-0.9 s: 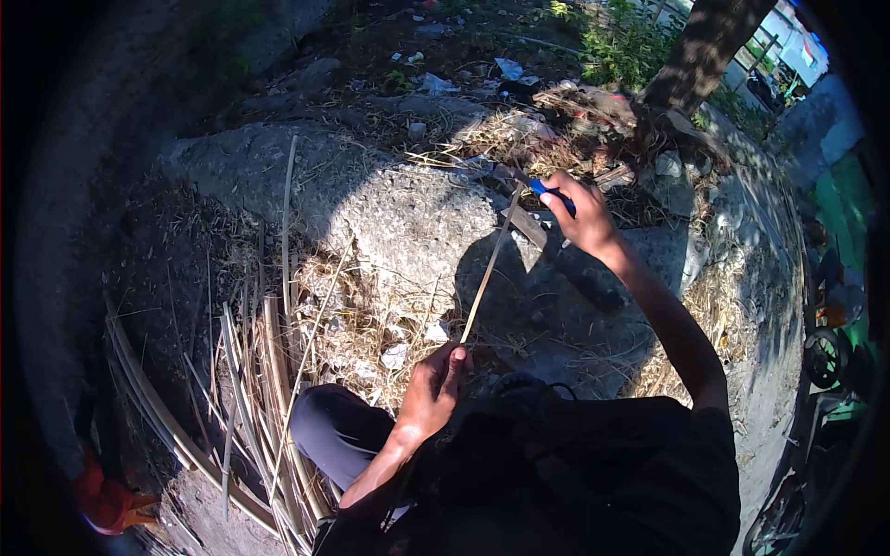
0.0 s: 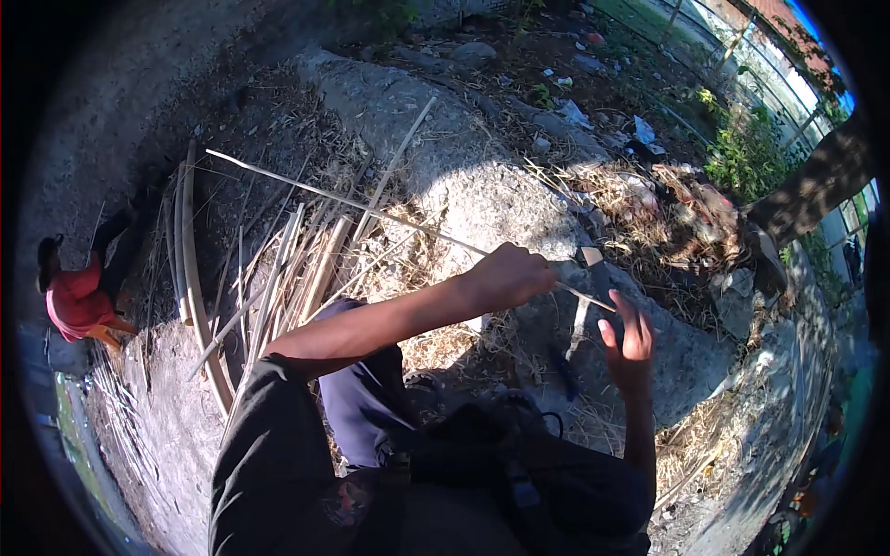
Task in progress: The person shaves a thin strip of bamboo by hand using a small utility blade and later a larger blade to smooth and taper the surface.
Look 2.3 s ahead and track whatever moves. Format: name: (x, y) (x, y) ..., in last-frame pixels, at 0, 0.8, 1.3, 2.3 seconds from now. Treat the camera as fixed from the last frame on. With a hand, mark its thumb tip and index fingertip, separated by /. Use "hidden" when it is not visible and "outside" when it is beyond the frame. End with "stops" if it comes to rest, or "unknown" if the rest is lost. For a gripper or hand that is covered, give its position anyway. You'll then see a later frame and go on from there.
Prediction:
thin bamboo strip: (424, 229) (519, 207) (576, 186) (532, 212)
left hand: (535, 285)/(539, 281) (483, 168)/(486, 162) (495, 162)/(477, 142) (553, 216)/(570, 203)
right hand: (612, 319)/(622, 297) (630, 370)/(625, 369) (628, 367)/(619, 363) (565, 349)/(558, 334)

